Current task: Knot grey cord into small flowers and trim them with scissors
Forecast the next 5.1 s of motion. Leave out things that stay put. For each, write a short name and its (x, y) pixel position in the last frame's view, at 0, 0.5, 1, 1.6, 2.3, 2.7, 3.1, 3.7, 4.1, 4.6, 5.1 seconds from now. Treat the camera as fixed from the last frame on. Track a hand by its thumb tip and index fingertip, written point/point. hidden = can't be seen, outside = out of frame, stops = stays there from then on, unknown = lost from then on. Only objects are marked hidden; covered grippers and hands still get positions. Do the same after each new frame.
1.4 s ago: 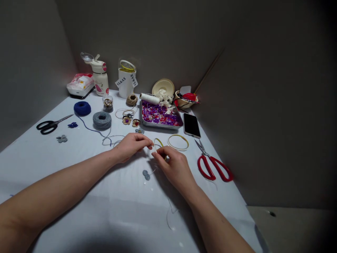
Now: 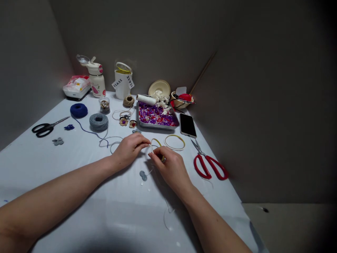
red-handled scissors: (207, 162) (207, 162) (207, 162) (207, 162) (207, 162) (207, 162) (207, 162) (207, 162) (207, 162) (204, 160) (179, 153)
left hand: (148, 143)/(151, 146) (148, 144)/(150, 147) (148, 144)/(149, 147) (146, 143)/(147, 147) (148, 146)/(149, 148) (148, 147)/(150, 149) (147, 148)/(150, 149) (147, 146)/(148, 148) (147, 147)/(148, 151) (144, 144)/(146, 146) (143, 139)/(144, 143)
right hand: (151, 153)/(153, 158) (152, 153)/(153, 158) (151, 154)/(153, 158) (150, 155)/(152, 159) (152, 153)/(153, 159) (152, 152)/(153, 158) (153, 153)/(153, 158) (153, 153)/(155, 157) (158, 153)/(160, 153) (202, 161)/(213, 172) (190, 158)/(187, 157)

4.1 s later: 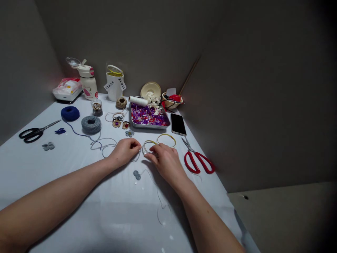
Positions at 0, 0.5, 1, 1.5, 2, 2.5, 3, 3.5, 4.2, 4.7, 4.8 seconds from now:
red-handled scissors: (196, 158) (192, 156) (168, 150) (156, 145) (154, 145) (152, 145) (167, 144) (191, 156) (194, 157) stops
left hand: (139, 147)/(141, 150) (137, 143)/(139, 146) (135, 140)/(137, 143) (137, 139)/(138, 141) (137, 139)/(138, 141) (139, 140)/(139, 142) (134, 136)/(135, 138) (139, 139)/(138, 140) (142, 145)/(143, 146) (142, 147)/(144, 149) (144, 147)/(145, 148)
right hand: (150, 152)/(152, 152) (191, 157)/(201, 166) (179, 154)/(177, 154) (174, 149)/(168, 151) (172, 149)/(165, 152) (169, 147)/(164, 153) (184, 151)/(178, 156) (195, 155)/(199, 163) (147, 145)/(145, 147) (148, 148)/(146, 151) (149, 147)/(147, 150)

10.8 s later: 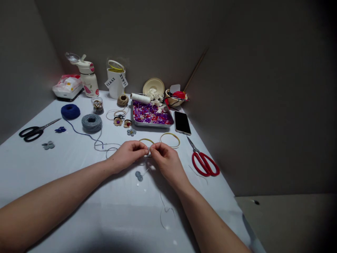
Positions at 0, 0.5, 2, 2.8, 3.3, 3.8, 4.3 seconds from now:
grey cord: (108, 148) (108, 148) (108, 148) (106, 146) (132, 156) (109, 147) (107, 147)
left hand: (149, 152)/(148, 153) (150, 151)/(147, 154) (147, 146)/(145, 148) (139, 140)/(140, 142) (131, 135)/(134, 135) (152, 150)/(150, 147) (143, 146)/(144, 148)
right hand: (151, 148)/(150, 151) (150, 147)/(149, 151) (145, 150)/(148, 151) (150, 145)/(150, 150) (152, 145)/(152, 148) (150, 147)/(150, 148) (153, 147)/(153, 143)

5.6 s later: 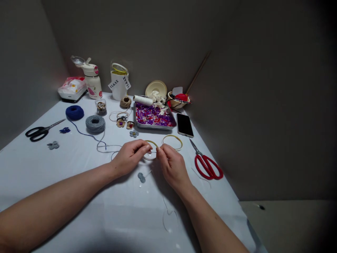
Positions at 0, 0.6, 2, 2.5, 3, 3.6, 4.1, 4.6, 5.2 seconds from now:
yellow and white wire coil: (150, 150) (150, 149) (186, 143) stops
left hand: (149, 147)/(152, 151) (151, 151)/(152, 156) (143, 142)/(145, 144) (144, 143)/(146, 146) (146, 145)/(148, 149) (151, 151)/(153, 153) (152, 150)/(156, 144) (150, 147)/(150, 149) (147, 148)/(148, 150)
right hand: (158, 147)/(159, 159) (159, 147)/(155, 152) unknown

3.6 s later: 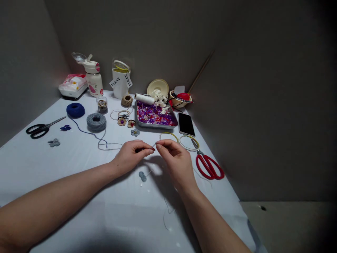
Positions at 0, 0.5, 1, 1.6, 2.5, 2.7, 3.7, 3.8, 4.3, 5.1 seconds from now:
left hand: (153, 150)/(155, 152) (155, 149)/(158, 143) (152, 146)/(152, 148) (148, 147)/(150, 149) (148, 147)/(147, 150) (148, 147)/(147, 150) (149, 148)/(150, 151) (150, 149)/(151, 151) (152, 148)/(151, 149) (153, 148)/(149, 151)

